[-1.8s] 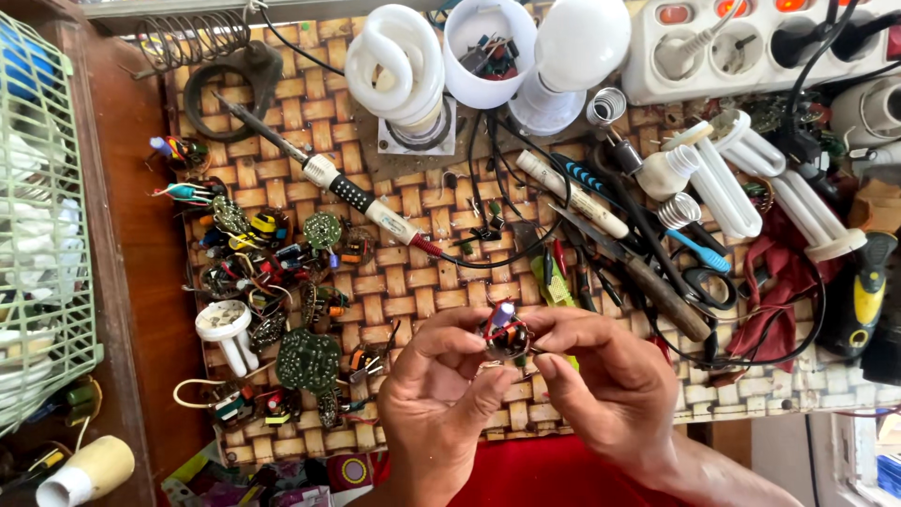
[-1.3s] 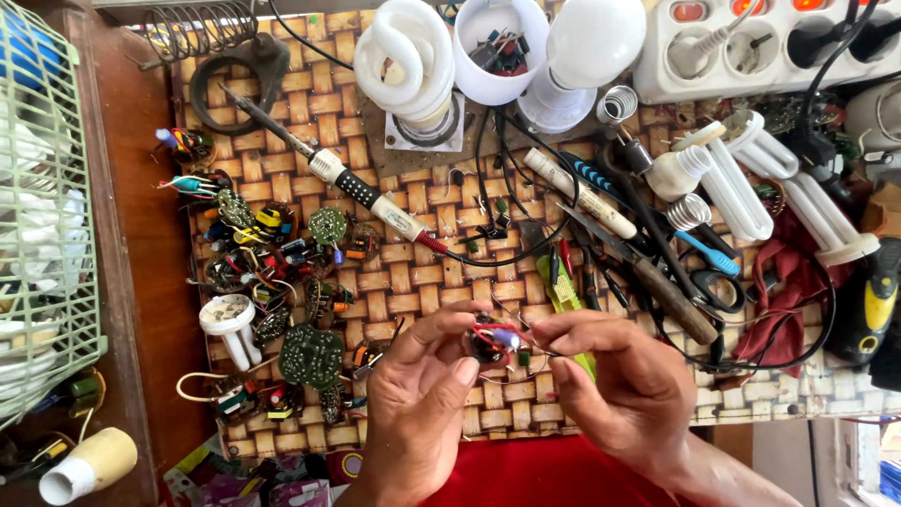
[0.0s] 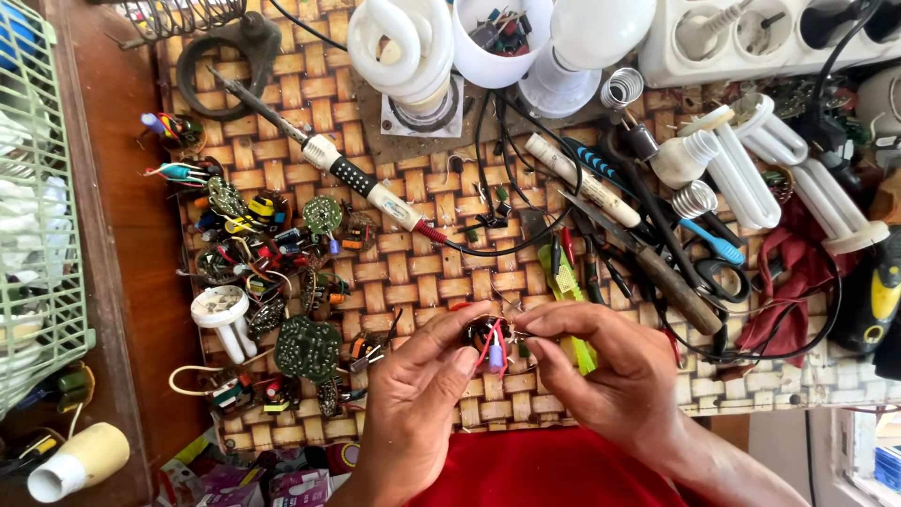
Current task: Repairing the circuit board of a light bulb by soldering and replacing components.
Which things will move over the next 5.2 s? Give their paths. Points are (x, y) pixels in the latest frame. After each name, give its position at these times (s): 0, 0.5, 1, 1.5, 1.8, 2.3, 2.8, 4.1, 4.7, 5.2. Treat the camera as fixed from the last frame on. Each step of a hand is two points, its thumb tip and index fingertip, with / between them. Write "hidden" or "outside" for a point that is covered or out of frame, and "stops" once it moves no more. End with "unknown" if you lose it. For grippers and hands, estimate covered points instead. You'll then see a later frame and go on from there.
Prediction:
left hand: (473, 354)/(486, 307) (483, 360)/(484, 307) (479, 359)/(473, 312) (481, 356)/(466, 315) (476, 356)/(463, 306) (486, 369)/(468, 309) (462, 355)/(454, 323) (484, 376)/(453, 335) (484, 373)/(453, 338) (488, 378)/(456, 343)
right hand: (534, 344)/(536, 332) (529, 342)/(534, 329) (524, 340)/(530, 325) (522, 335)/(517, 323) (524, 338)/(522, 329) (523, 339)/(521, 331) (521, 346)/(524, 335) (503, 351)/(507, 344) stops

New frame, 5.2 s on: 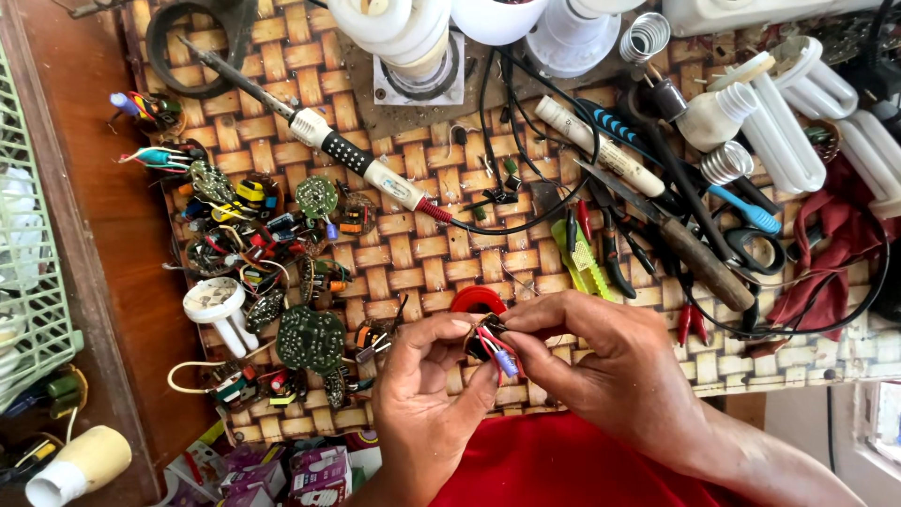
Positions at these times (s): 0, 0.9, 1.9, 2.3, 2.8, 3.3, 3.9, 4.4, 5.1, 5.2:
left hand: (499, 369)/(464, 333) (481, 375)/(461, 322) (458, 349)/(478, 311) (459, 345)/(480, 310) (461, 348)/(481, 308) (461, 343)/(479, 306) (465, 343)/(480, 308) (460, 337)/(483, 297) stops
right hand: (508, 342)/(513, 335) (523, 343)/(527, 336) (534, 353)/(526, 336) (529, 356)/(518, 338) (538, 361)/(518, 335) (529, 372)/(516, 338) (506, 371)/(508, 343) (521, 347)/(519, 339) (515, 354)/(509, 344) (514, 357)/(512, 347)

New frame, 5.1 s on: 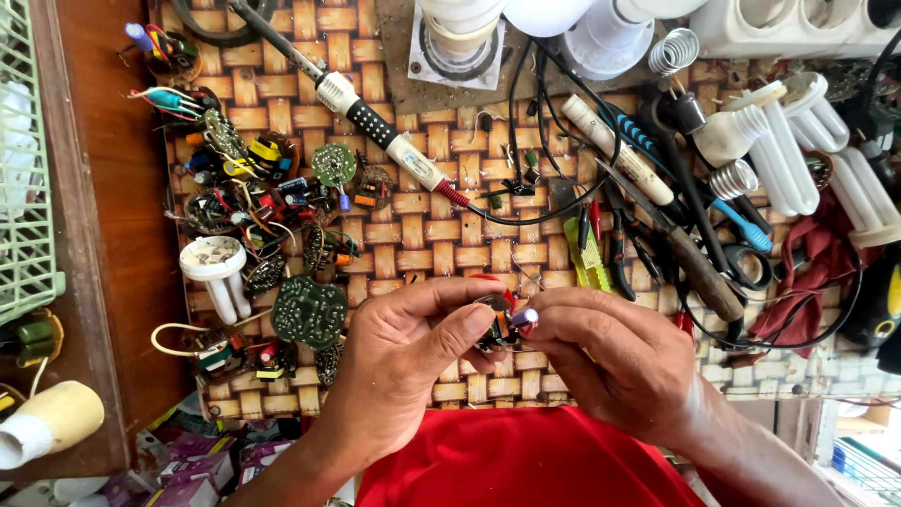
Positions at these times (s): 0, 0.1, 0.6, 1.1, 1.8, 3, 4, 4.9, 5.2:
small round circuit board with purple capacitor: (497, 321) (497, 321) (497, 316) (500, 312) (501, 315) (506, 311) (525, 373) (501, 368) (493, 362)
left hand: (483, 316)/(503, 288) (483, 315)/(503, 288) (479, 327)/(495, 286) (486, 340)/(501, 286) (482, 343)/(501, 293) (494, 332)/(512, 282) (511, 403)/(528, 334) (479, 393)/(508, 330) (475, 390)/(502, 326)
right hand: (540, 339)/(533, 329) (538, 341)/(536, 332) (531, 345)/(530, 331) (533, 350)/(535, 331) (536, 358)/(533, 334) (539, 341)/(539, 330) (550, 413)/(557, 396) (542, 418)/(525, 392) (520, 404)/(521, 390)

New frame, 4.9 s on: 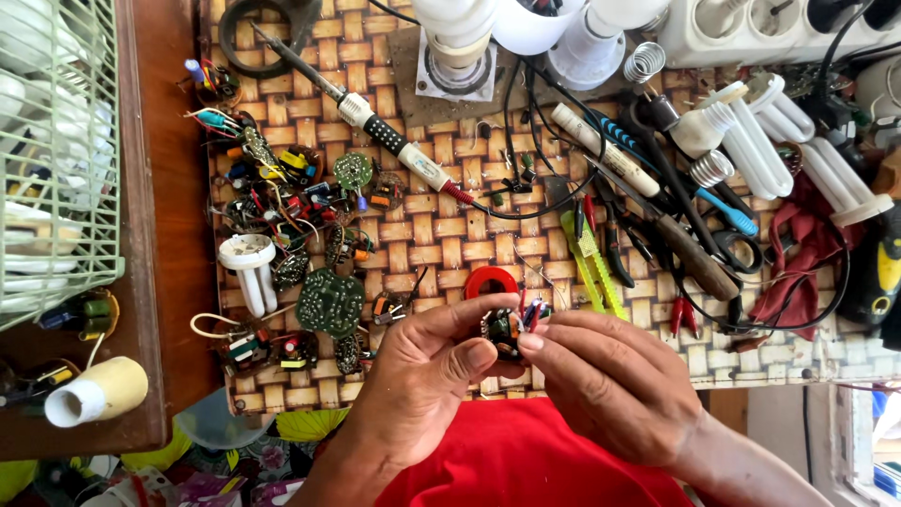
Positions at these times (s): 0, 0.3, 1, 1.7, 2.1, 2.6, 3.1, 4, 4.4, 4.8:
left hand: (486, 350)/(512, 304) (482, 347)/(505, 297) (486, 324)/(478, 308) (495, 335)/(493, 305) (528, 362)/(499, 300) (522, 350)/(493, 299) (524, 354)/(493, 304) (526, 359)/(498, 310) stops
right hand: (545, 370)/(527, 345) (524, 358)/(524, 345) (535, 341)/(536, 331) (551, 317)/(551, 305) (555, 311)/(553, 302) (550, 316)/(549, 306) (548, 319)/(547, 309) (544, 325)/(549, 317) stops

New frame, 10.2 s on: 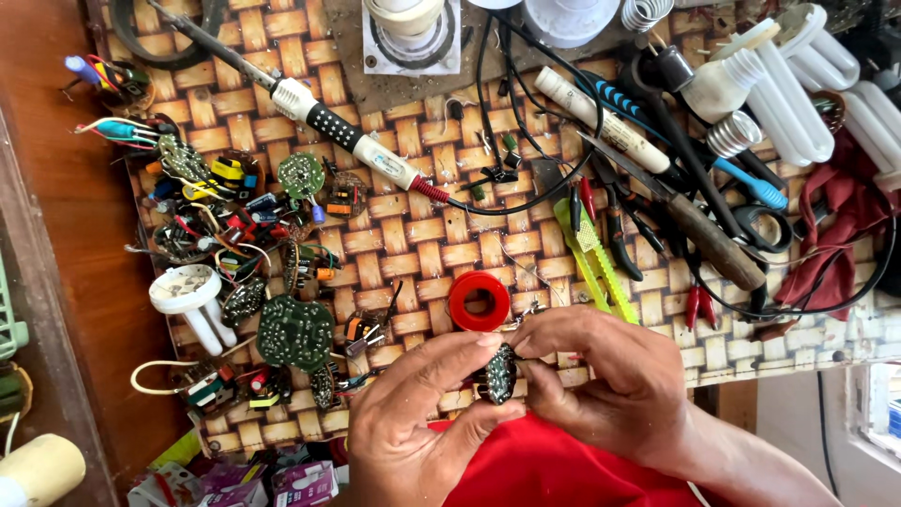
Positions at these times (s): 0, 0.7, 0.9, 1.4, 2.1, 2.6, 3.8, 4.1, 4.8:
small round circuit board with purple capacitor: (498, 373) (483, 304) (476, 299) (459, 286) stops
tiny dark component with wire leads: hidden (527, 314) (535, 307) (540, 342) (540, 331) (539, 322) hidden hidden hidden
knife with wooden handle: (673, 200) (673, 200) (673, 200) (673, 200) (620, 285) (570, 364) (519, 351) (525, 343) (516, 345)
yellow-green utility cutter: (594, 258) (594, 258) (594, 258) (594, 258) (612, 286) (596, 262) stops
left hand: (520, 411)/(489, 348) (497, 314)/(482, 271) (491, 307)/(470, 246) (537, 366)/(528, 352) (504, 343)/(503, 316) (530, 352)/(534, 320) (520, 379)/(514, 339) (518, 353)/(515, 329) (512, 365)/(506, 324)
right hand: (525, 362)/(529, 351) (539, 315)/(534, 314) (546, 309)/(545, 302) (548, 348)/(540, 339) (673, 232)/(672, 184) (608, 360)/(576, 311) (555, 350)/(514, 303) (544, 348)/(511, 299) (539, 349)/(509, 297)

